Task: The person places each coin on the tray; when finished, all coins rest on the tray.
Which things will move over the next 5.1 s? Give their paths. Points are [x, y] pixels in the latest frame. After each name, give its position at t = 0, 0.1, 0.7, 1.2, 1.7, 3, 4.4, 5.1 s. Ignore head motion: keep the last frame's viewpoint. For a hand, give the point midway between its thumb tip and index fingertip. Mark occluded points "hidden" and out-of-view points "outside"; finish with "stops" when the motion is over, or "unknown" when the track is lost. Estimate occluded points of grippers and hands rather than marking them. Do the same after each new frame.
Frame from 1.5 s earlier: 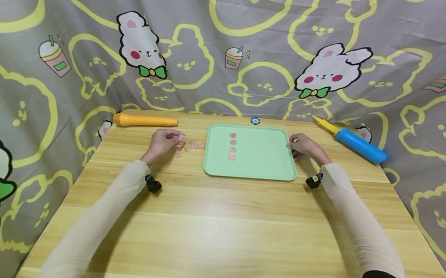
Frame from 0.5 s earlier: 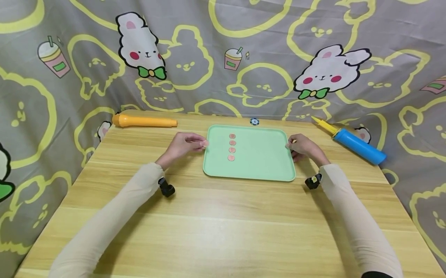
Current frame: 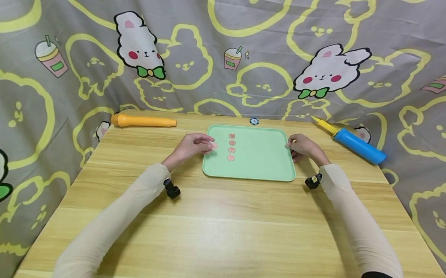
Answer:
copper coin: [215, 145] [217, 147] [226, 158] [230, 163] stops
left hand: [213, 144] [215, 146] [227, 158] [230, 162] [230, 164] [231, 164] [189, 139] [179, 151]

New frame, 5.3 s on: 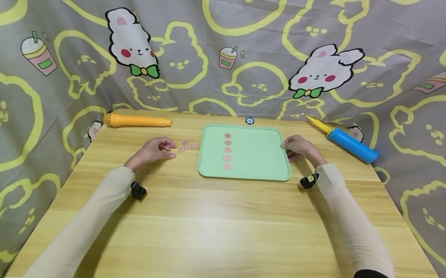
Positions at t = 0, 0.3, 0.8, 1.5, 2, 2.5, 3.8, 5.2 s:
copper coin: [172, 154] [172, 155] [172, 154] [172, 148] [183, 142] [194, 138] [217, 132] [220, 136]
left hand: [176, 152] [174, 152] [173, 155] [172, 148] [183, 139] [193, 136] [216, 128] [218, 133]

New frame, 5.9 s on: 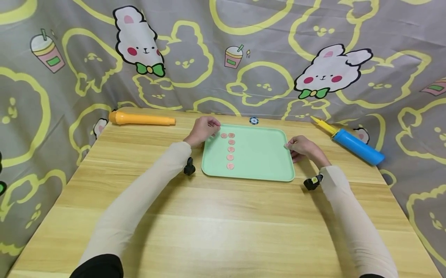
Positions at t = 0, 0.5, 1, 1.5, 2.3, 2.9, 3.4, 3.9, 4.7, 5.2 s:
copper coin: hidden hidden hidden [187, 142] [187, 142] [187, 142] [185, 140] [188, 137] [199, 134] [211, 135]
left hand: [220, 126] [210, 125] [194, 129] [189, 138] [188, 139] [186, 139] [184, 140] [186, 134] [198, 133] [211, 134]

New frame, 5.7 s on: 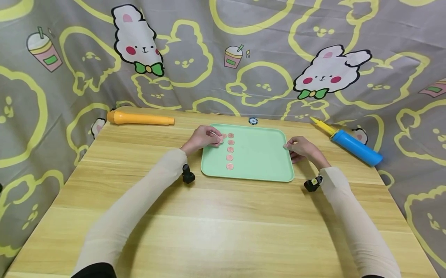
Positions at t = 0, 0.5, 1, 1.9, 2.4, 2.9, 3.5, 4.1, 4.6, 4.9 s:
left hand: [221, 138] [224, 139] [224, 140] [220, 134] [207, 126] [193, 131] [183, 139] [181, 148] stops

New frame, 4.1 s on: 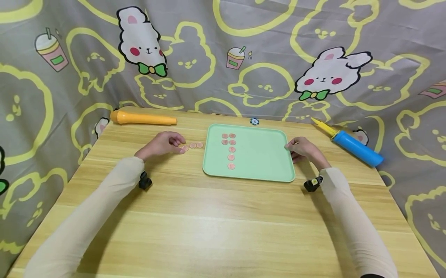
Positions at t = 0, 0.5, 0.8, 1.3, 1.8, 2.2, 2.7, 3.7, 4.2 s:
copper coin: [185, 148] [185, 148] [186, 148] [180, 148] [180, 148] [180, 148] [194, 142] [216, 144] [221, 148]
left hand: [184, 147] [184, 148] [187, 148] [183, 148] [182, 150] [182, 150] [193, 142] [215, 143] [221, 146]

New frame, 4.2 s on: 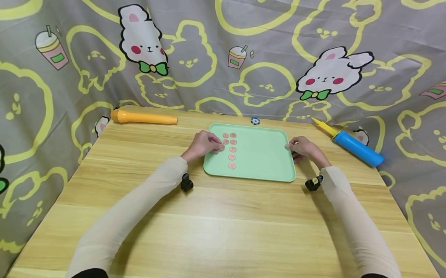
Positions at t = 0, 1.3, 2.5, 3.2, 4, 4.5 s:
left hand: [222, 146] [222, 146] [200, 136] [192, 145] [192, 144] [192, 141]

